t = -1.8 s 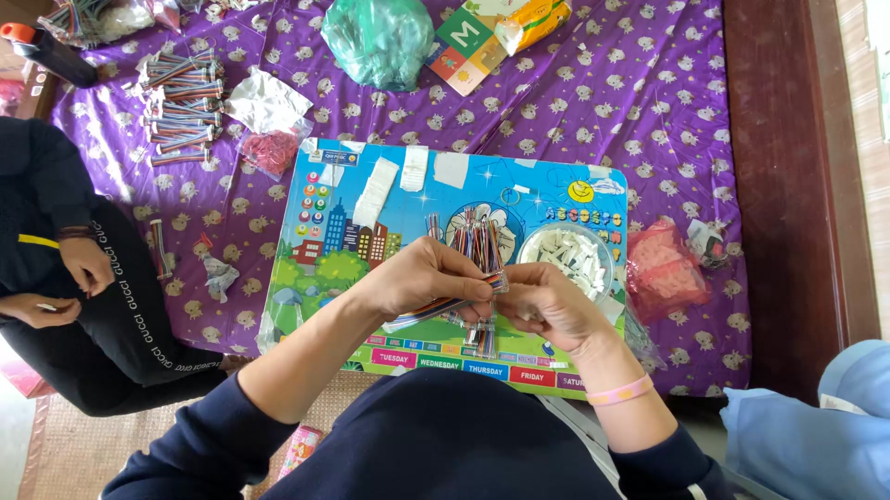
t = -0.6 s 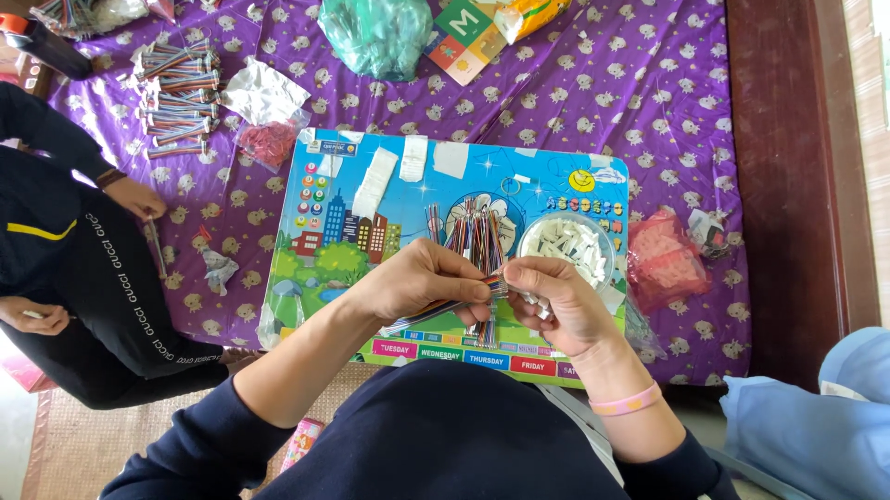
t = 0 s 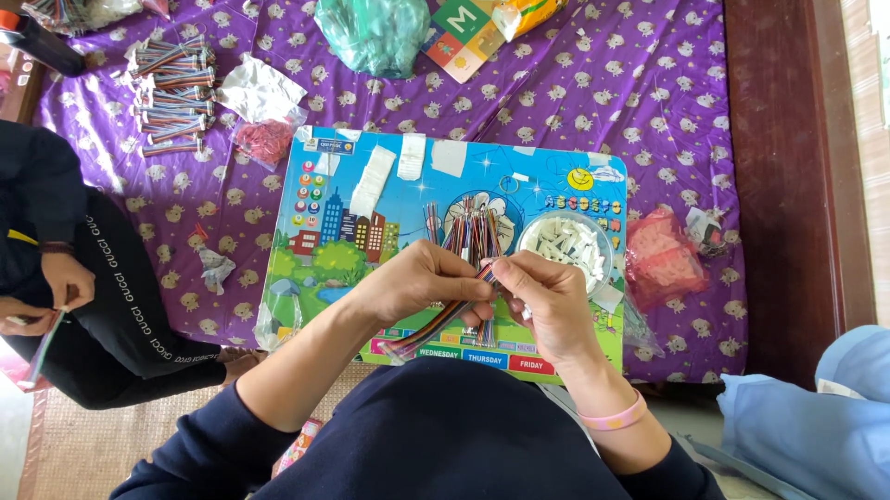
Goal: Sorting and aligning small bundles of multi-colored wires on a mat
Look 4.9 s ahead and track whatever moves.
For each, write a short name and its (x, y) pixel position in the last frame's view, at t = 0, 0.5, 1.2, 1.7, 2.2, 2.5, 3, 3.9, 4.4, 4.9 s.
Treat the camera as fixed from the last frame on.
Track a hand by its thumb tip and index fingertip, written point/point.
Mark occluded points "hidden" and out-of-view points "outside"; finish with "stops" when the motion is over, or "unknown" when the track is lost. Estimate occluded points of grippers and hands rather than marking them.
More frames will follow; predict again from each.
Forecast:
multi-colored wire bundle: (448, 311) (446, 316) (446, 303) (446, 303) (430, 303) (433, 299) (430, 296) (429, 298) stops
handful of small white connectors: (526, 312) (530, 312) (532, 301) (533, 291) (531, 299) (543, 302) (549, 303) (542, 305) (545, 310) (548, 311)
right hand: (503, 265)/(493, 270) (512, 264)/(499, 275) (509, 258)/(500, 261) (516, 259)/(489, 244) (514, 266)/(501, 265) (520, 273)/(507, 264) (520, 279)/(505, 267) (516, 280)/(504, 273) (519, 289)/(509, 285) (519, 287)/(509, 280)

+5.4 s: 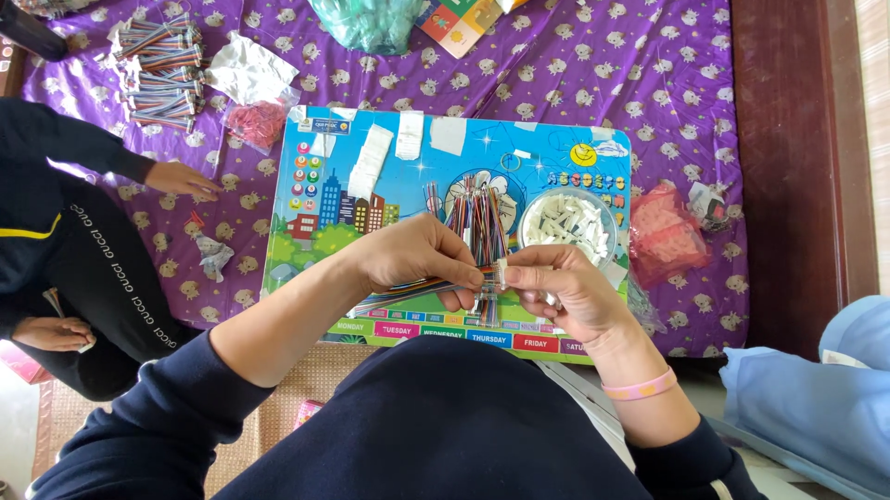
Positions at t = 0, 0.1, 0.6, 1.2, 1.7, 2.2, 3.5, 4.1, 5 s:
multi-colored wire bundle: (420, 287) (421, 287) (424, 289) (421, 300) (423, 302) (440, 285) (443, 293) (445, 284) (424, 290)
handful of small white connectors: (551, 297) (549, 296) (551, 298) (542, 302) (542, 298) hidden (530, 287) (534, 285) (541, 282)
left hand: (476, 285)/(479, 286) (475, 282)/(480, 283) (477, 283)/(479, 288) (474, 296)/(478, 296) (475, 297)/(481, 294) (485, 266)/(490, 270) (484, 265)/(488, 266) (485, 258)/(487, 264) (473, 274)/(474, 276)
right hand: (513, 274)/(502, 264) (511, 271)/(502, 263) (512, 272)/(502, 263) (507, 277)/(496, 268) (507, 275)/(494, 266) (508, 263)/(499, 257) (510, 240)/(497, 257) (510, 246)/(501, 251) (507, 251)/(496, 222)

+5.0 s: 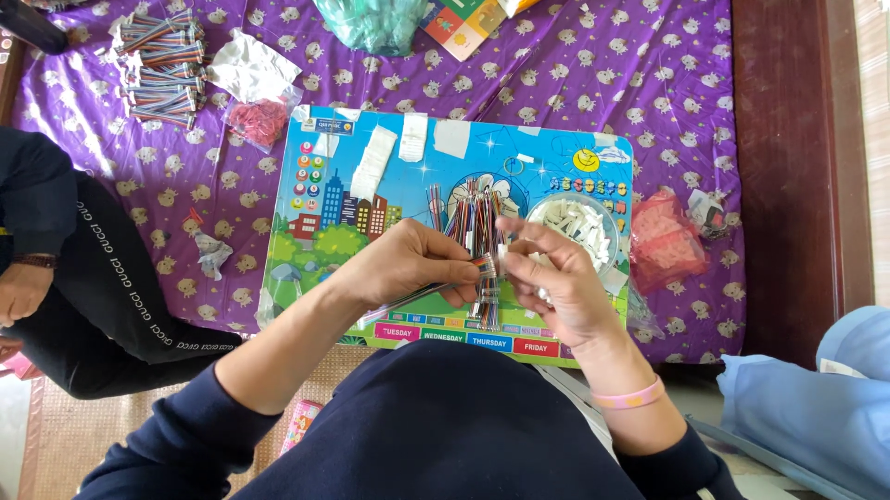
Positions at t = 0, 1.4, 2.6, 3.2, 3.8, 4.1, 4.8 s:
multi-colored wire bundle: (424, 290) (426, 289) (430, 286) (460, 254) (349, 230) stops
multi-colored wire bundle: hidden hidden hidden hidden hidden (471, 236) (507, 238)
handful of small white connectors: (542, 285) hidden hidden hidden (562, 258) hidden hidden
left hand: (476, 275)/(476, 278) (475, 281)/(478, 286) (467, 279)/(467, 297) (468, 250)/(462, 269) (430, 241)/(425, 242) (490, 292)/(475, 257) (489, 265)/(476, 279)
right hand: (510, 254)/(499, 224) (504, 272)/(499, 264) (490, 275)/(483, 270) (491, 256)/(488, 247) (564, 209)/(546, 211) (514, 271)/(511, 273) (512, 267)/(515, 276)

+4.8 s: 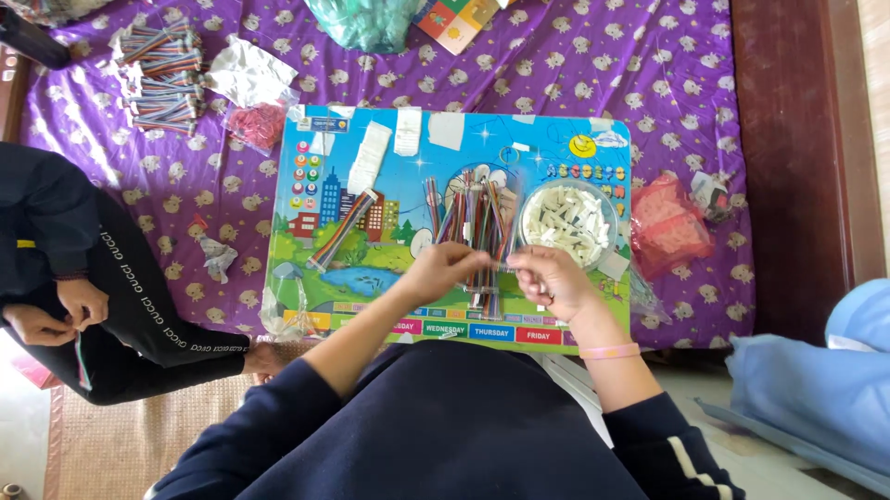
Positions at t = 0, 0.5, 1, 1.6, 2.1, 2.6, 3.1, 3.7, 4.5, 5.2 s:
multi-colored wire bundle: (506, 229) (487, 186) (472, 174) (457, 200) (457, 274) (459, 277) (457, 277) (452, 281) (444, 270) (432, 279)
handful of small white connectors: hidden hidden hidden hidden hidden hidden (534, 257) (530, 265) (530, 251) (540, 279)
left hand: (489, 258)/(478, 272) (494, 242)/(505, 252) (507, 233)/(509, 258) (436, 141)/(451, 144) (498, 230)/(498, 241) (493, 238)/(489, 247) (494, 232)/(493, 239) (491, 237)/(489, 246) (478, 226)/(486, 236) (481, 264)/(486, 271)
right hand: (513, 259)/(516, 268) (497, 257)/(492, 263) (499, 260)/(497, 265) (484, 274)/(480, 279) (506, 204)/(501, 213) (509, 206)/(494, 209) (506, 195)/(496, 209) (504, 201)/(496, 222) (533, 204)/(487, 189) (503, 255)/(485, 239)

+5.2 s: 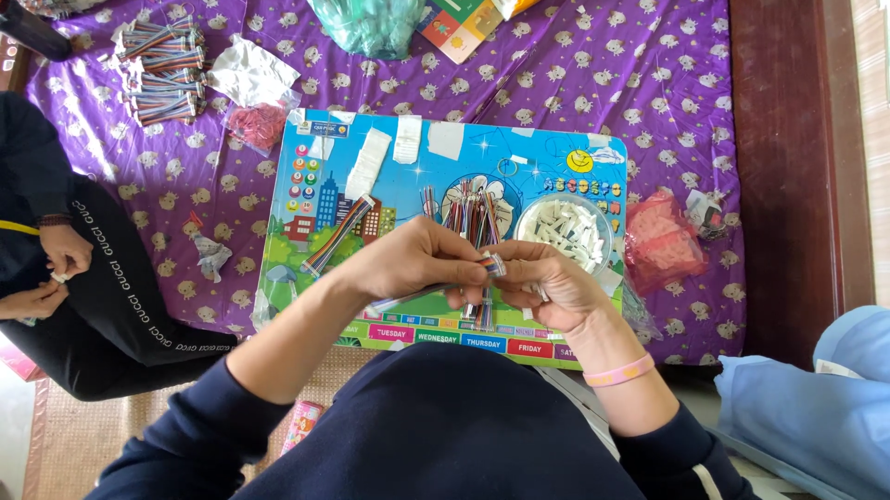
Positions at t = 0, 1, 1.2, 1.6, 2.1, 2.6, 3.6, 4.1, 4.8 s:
multi-colored wire bundle: (431, 287) (423, 282) (424, 281) (422, 283) (425, 288) (419, 289) (449, 264) (359, 220) (357, 235)
left hand: (481, 275)/(486, 283) (474, 282)/(477, 283) (475, 282)/(476, 284) (473, 284)/(474, 286) (472, 285)/(475, 290) (471, 288)/(473, 293) (461, 267)/(463, 290) (376, 221)/(370, 198) (482, 246)/(491, 248)
right hand: (502, 266)/(485, 250) (510, 263)/(497, 252) (509, 264)/(497, 253) (504, 264)/(492, 255) (505, 267)/(496, 260) (493, 279)/(487, 273) (488, 258)/(487, 253) (505, 276)/(508, 273) (498, 259)/(493, 257)

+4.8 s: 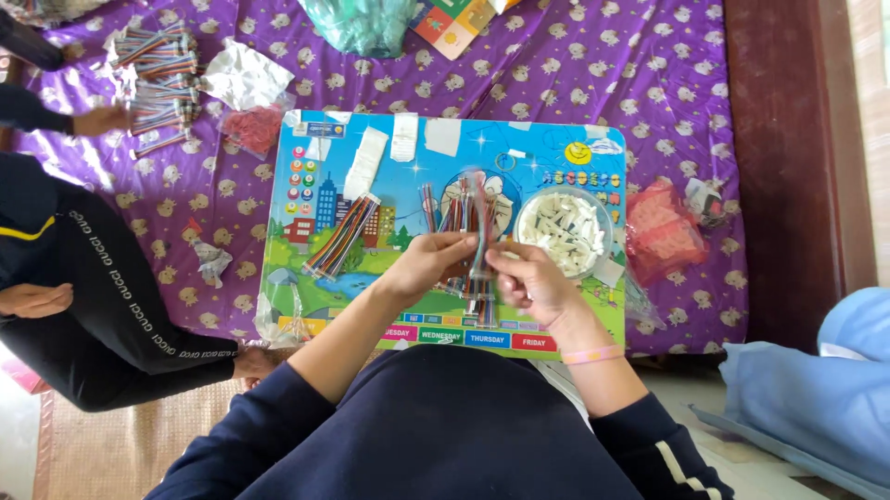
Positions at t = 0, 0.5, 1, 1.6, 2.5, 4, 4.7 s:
multi-colored wire bundle: (481, 233) (496, 191) (473, 185) (451, 224) (448, 290) (430, 281) (431, 291)
left hand: (475, 243)/(485, 244) (483, 219)/(490, 225) (485, 241)/(489, 260) (439, 165)/(450, 179) (484, 243)/(480, 254) (464, 237)/(472, 249) (474, 266)/(478, 278)
right hand: (492, 255)/(487, 253) (493, 251)/(484, 257) (484, 266)/(480, 265) (477, 286)/(474, 288) (491, 203)/(491, 225) (485, 201)/(466, 224) (486, 236)/(472, 228)

